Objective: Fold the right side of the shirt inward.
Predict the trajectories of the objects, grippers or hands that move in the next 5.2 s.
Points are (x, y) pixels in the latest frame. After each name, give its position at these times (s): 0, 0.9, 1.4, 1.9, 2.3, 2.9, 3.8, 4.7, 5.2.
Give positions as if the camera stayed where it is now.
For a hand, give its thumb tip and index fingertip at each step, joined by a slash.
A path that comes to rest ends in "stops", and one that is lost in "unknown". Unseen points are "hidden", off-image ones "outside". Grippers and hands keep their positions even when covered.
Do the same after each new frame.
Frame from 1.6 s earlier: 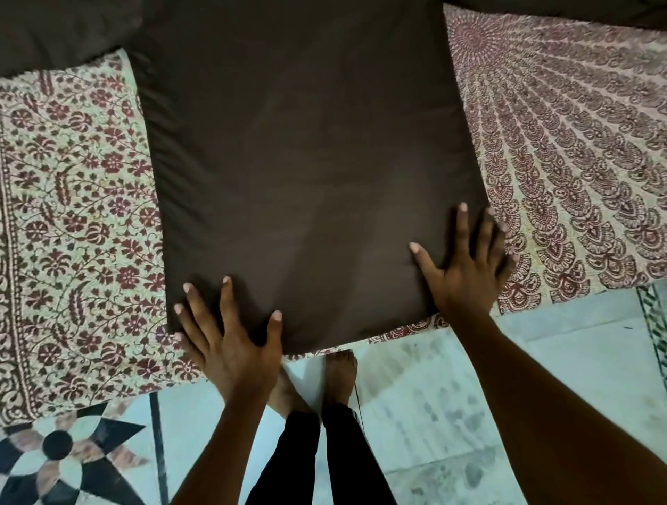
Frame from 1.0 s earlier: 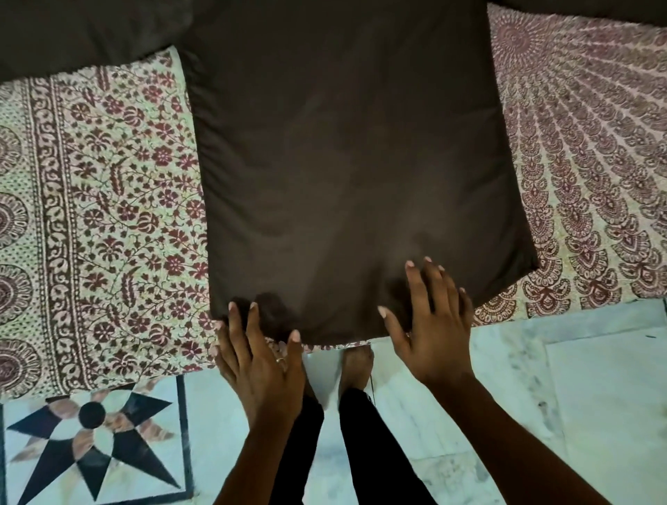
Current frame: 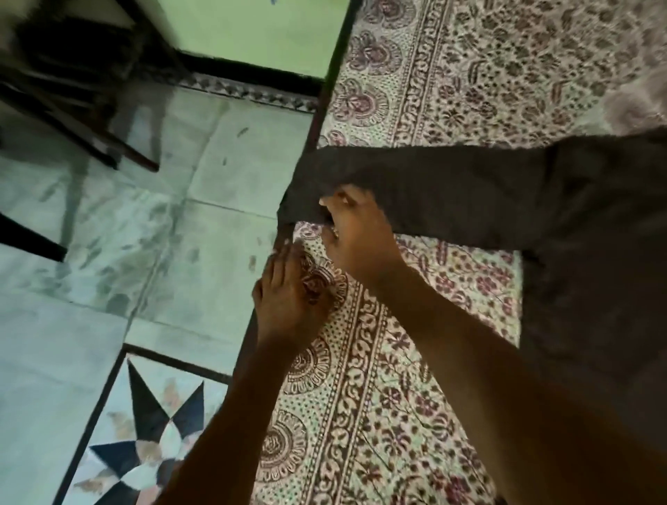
dark brown long-sleeved shirt: (615, 292) (584, 266) outside (648, 335) outside outside outside outside outside
left hand: (332, 290)/(299, 244) (315, 186)/(304, 148) (577, 291)/(610, 246) (617, 265)/(636, 216) outside outside (618, 277)/(609, 264) (603, 313)/(597, 299) (593, 470)/(577, 402)
right hand: (327, 232)/(327, 203) (378, 148)/(354, 172) (623, 264)/(614, 241) outside outside outside (666, 233)/(652, 204) (616, 250)/(607, 216) (588, 346)/(595, 296)

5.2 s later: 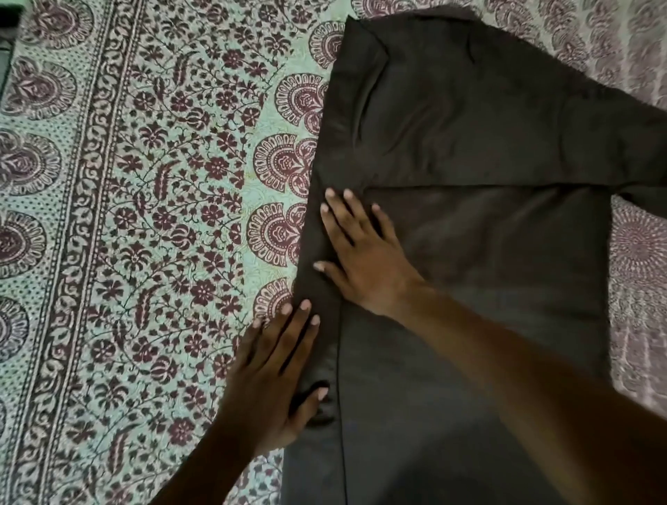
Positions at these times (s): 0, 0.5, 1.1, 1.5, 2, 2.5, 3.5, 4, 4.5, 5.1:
dark brown long-sleeved shirt: (456, 266) (456, 266) (456, 266) (456, 266) (456, 266) (456, 266) (456, 266) (456, 266) (430, 248) (472, 265)
left hand: (322, 381)/(309, 318) (339, 498)/(325, 424) outside/(317, 444) outside/(328, 492) (324, 381)/(314, 330) (335, 305)/(322, 259) (344, 247)/(330, 188) (385, 231)/(370, 181) (527, 209)/(513, 163) (528, 195)/(521, 171)
right hand: (321, 259)/(333, 207) (339, 360)/(329, 312) (329, 396)/(319, 349) (351, 481)/(322, 447) (344, 332)/(319, 293) (344, 222)/(320, 183) (371, 147)/(364, 96) (551, 181)/(568, 147) outside outside

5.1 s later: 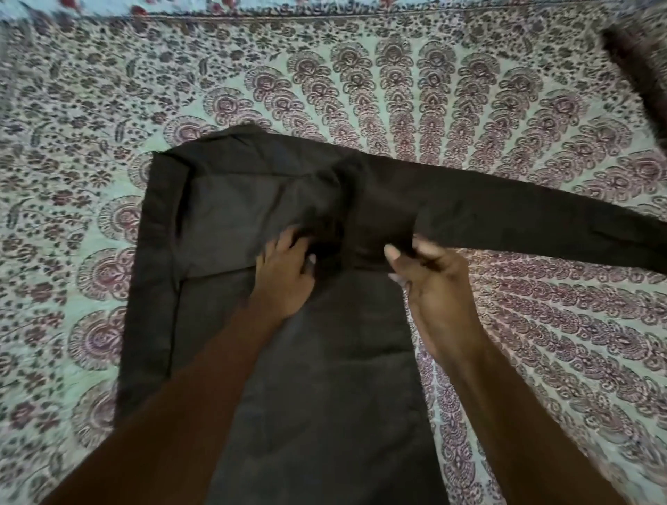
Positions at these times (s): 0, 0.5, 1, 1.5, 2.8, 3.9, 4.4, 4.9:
dark brown long-sleeved shirt: (276, 328) (263, 370) (265, 370) (266, 362) (278, 321) stops
left hand: (312, 257)/(310, 237) (191, 361)/(191, 329) (173, 481)/(163, 429) outside/(154, 440) (177, 454)/(150, 398) (183, 356)/(158, 309) stops
right hand: (382, 252)/(384, 241) (225, 492)/(219, 499) outside outside (202, 397)/(183, 357) (155, 234)/(158, 188) (148, 219)/(165, 177) (227, 374)/(242, 320)

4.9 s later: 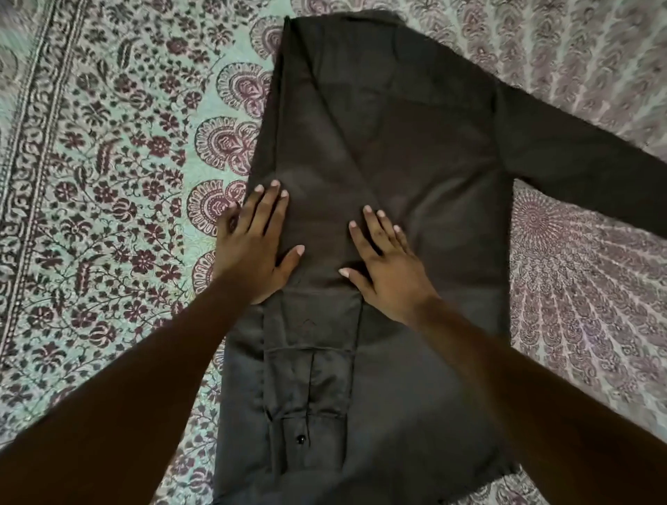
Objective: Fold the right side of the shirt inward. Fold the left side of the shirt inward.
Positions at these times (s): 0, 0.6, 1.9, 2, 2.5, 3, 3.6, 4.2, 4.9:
dark brown long-sleeved shirt: (375, 239) (375, 239) (408, 220) (389, 212) (368, 229) (361, 218) (355, 225) (362, 230) (369, 256)
left hand: (299, 244)/(280, 192) (535, 236)/(530, 197) (577, 164)/(578, 153) (526, 137)/(528, 125) (194, 67)/(179, 68) (250, 101)/(240, 58) (391, 155)/(391, 122) (452, 307)/(469, 292) (437, 416)/(447, 412)
right hand: (344, 267)/(357, 222) (604, 254)/(602, 241) (594, 198)/(644, 164) (574, 188)/(602, 152) (434, 148)/(440, 132) (379, 145)/(389, 118) (463, 187)/(479, 146) (452, 379)/(481, 345) (473, 453)/(480, 446)

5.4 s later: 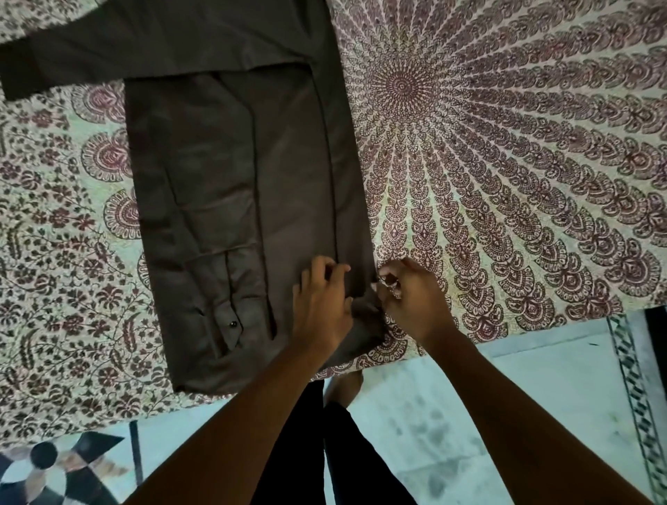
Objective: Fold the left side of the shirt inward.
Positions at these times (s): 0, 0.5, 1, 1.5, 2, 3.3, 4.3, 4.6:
dark brown long-sleeved shirt: (248, 151) (241, 145) (241, 145) (241, 145) (241, 145) (239, 140) stops
left hand: (349, 302)/(346, 271) (350, 312)/(342, 237) (348, 215)/(344, 204) (338, 152)/(327, 119) (340, 152)/(331, 122) (340, 154)/(332, 114) stops
right hand: (377, 285)/(380, 276) (350, 213)/(336, 181) (333, 139)/(326, 110) (342, 96)/(325, 72) (302, 25)/outside (318, 4)/outside outside outside

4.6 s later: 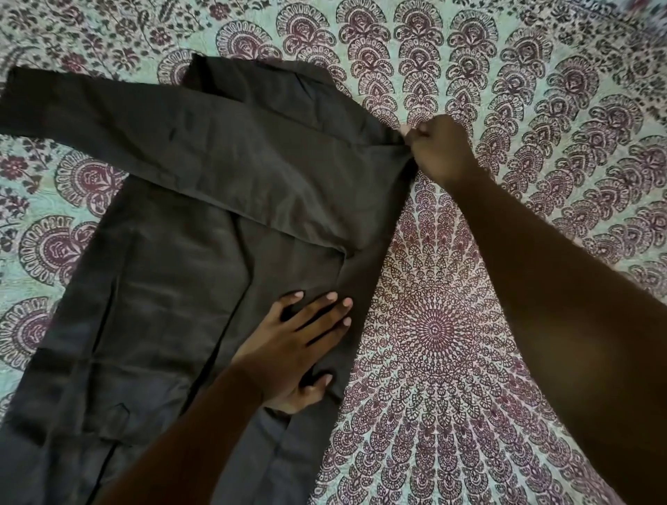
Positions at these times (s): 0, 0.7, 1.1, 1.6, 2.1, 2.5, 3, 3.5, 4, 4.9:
dark brown long-sleeved shirt: (214, 302) (215, 320) (215, 320) (215, 320) (215, 320) (215, 320) (254, 291) (238, 291) (228, 314) (233, 316)
left hand: (322, 375)/(342, 316) (317, 396)/(331, 330) outside outside outside/(204, 461) (158, 260)/(164, 226) (54, 126)/(47, 114) (106, 136)/(80, 100) (192, 476)/(217, 478) outside
right hand: (407, 127)/(417, 148) (353, 316)/(355, 272) (289, 485)/(307, 421) outside (280, 487)/(279, 452) (258, 300)/(255, 282) (245, 201)/(251, 189) (256, 191)/(251, 187) (247, 412)/(256, 402) outside

